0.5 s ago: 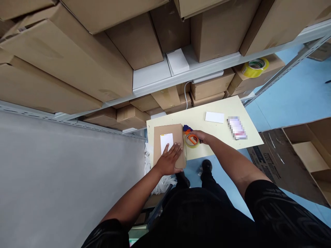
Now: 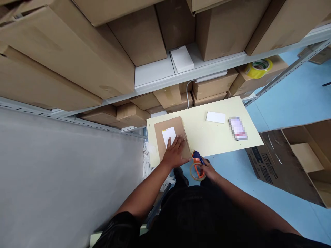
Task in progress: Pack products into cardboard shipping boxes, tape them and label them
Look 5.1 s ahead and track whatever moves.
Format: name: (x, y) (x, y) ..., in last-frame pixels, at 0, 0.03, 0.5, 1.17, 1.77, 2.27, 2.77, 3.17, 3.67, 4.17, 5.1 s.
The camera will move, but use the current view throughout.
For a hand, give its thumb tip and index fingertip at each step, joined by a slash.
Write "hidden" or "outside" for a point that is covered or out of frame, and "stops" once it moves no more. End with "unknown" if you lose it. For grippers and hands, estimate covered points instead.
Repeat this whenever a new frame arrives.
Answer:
flat brown cardboard shipping box: (172, 141) (172, 140) (172, 140) (170, 135) (172, 135) (169, 134) (169, 134) (169, 134) (171, 136) (172, 138) (169, 138)
orange and blue tape dispenser: (197, 166) (198, 168) (196, 159) (202, 150) (194, 154) (201, 148) (196, 160) (212, 143) stops
left hand: (191, 160)/(186, 140) (191, 159)/(186, 139) (196, 148)/(185, 133) (192, 148)/(187, 133) (185, 156)/(185, 138) (178, 147)/(181, 137) (178, 147)/(181, 137) (177, 148)/(181, 137) (158, 161)/(152, 153) (164, 161)/(162, 149) (156, 155)/(151, 141)

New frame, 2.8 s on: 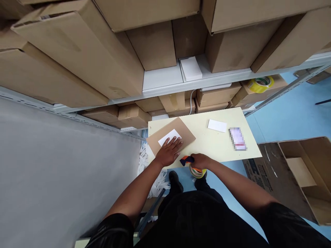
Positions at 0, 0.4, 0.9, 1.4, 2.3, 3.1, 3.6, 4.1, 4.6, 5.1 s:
orange and blue tape dispenser: (195, 167) (212, 151) stops
left hand: (179, 153)/(183, 143) (178, 154)/(182, 143) (157, 166)/(152, 157) (163, 166)/(162, 154) (156, 159)/(152, 144) (150, 152)/(151, 142) (213, 134)/(214, 132) (217, 129)/(219, 129) (217, 127)/(218, 128) (217, 121)/(213, 118)
right hand: (192, 165)/(191, 160) (214, 149)/(214, 148) (208, 147)/(205, 138) (195, 152)/(191, 143) (189, 148)/(192, 139) unknown

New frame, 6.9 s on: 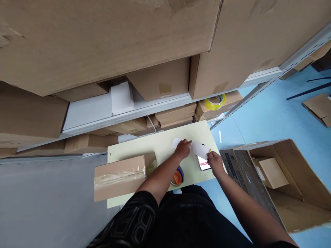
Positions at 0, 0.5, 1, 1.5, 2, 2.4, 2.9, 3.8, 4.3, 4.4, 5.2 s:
white label with yellow corner: (200, 150) (212, 159) (158, 165) (76, 190) (60, 230) outside outside outside outside outside outside
left hand: (188, 147)/(192, 141) (190, 147)/(191, 147) (132, 179)/(139, 178) (32, 238)/(63, 220) outside outside outside outside outside outside outside
right hand: (207, 153)/(209, 158) (219, 165)/(220, 168) (169, 174)/(174, 173) (65, 235)/(80, 212) outside/(30, 236) outside outside outside outside/(45, 238) outside outside

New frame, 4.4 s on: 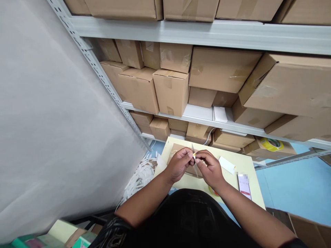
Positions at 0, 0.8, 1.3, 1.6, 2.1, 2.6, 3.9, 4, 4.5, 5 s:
white label with yellow corner: (195, 160) (192, 153) (194, 152) (194, 152) (193, 151) (195, 157) (170, 148) (171, 149) (174, 155) (188, 155)
left hand: (193, 153)/(191, 158) (194, 155)/(192, 158) (195, 154)/(194, 157) (195, 155)/(194, 157) (194, 154)/(193, 158) (192, 159)/(191, 162) (128, 172)/(125, 173) (130, 167)/(128, 169) (164, 150)/(164, 154) (179, 154)/(177, 158)
right hand: (197, 159)/(196, 157) (195, 159)/(190, 151) (198, 160)/(193, 150) (198, 160)/(193, 151) (196, 160)/(192, 151) (198, 154)/(195, 156) (180, 153)/(181, 153) (181, 154)/(181, 154) (188, 153)/(185, 153) (197, 155)/(196, 153)

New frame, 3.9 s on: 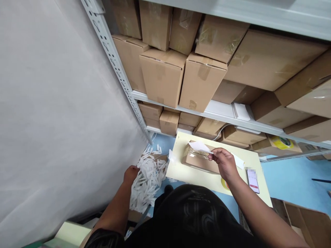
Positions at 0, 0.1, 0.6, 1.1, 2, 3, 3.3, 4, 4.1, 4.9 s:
flat brown cardboard shipping box: (202, 158) (202, 158) (202, 158) (202, 158) (200, 157) (212, 150) (237, 161) (287, 201) (293, 207) (296, 225)
white label with yellow corner: (200, 147) (200, 147) (205, 154) (210, 152) (205, 154) (243, 158) (295, 182) outside outside outside
left hand: (141, 168)/(138, 169) (143, 164)/(142, 165) (193, 148)/(190, 152) (200, 151)/(198, 155) (191, 156)/(188, 149) (224, 157)/(219, 147) (273, 173)/(263, 162) outside outside outside
right hand: (214, 152)/(213, 152) (214, 154)/(213, 153) (221, 152)/(217, 152) (218, 152)/(215, 150) (226, 163)/(223, 161) (270, 178)/(258, 169) outside/(308, 197) outside outside outside

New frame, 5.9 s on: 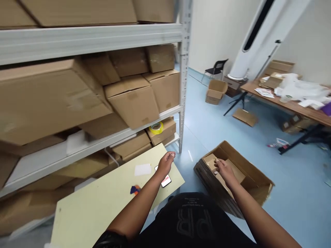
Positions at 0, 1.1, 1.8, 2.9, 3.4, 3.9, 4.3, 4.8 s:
pale green and white product box: hidden hidden hidden hidden hidden outside (69, 242) (100, 215)
left hand: (173, 153)/(176, 154) outside unknown
right hand: (214, 158)/(211, 160) outside outside unknown

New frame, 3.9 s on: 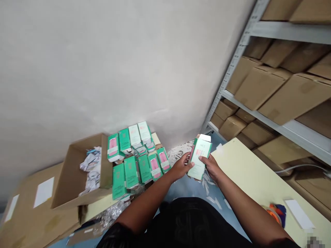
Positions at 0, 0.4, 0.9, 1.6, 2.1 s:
pale green and white product box: (200, 158) (255, 163) (258, 171) stops
left hand: (193, 163)/(192, 154) (246, 163)/(241, 164) (272, 171)/(261, 164) (256, 161)/(262, 163) (260, 170)/(265, 166)
right hand: (200, 156)/(199, 152) (259, 163)/(260, 161) (255, 172)/(262, 174) (268, 173)/(264, 173) (256, 173)/(266, 168)

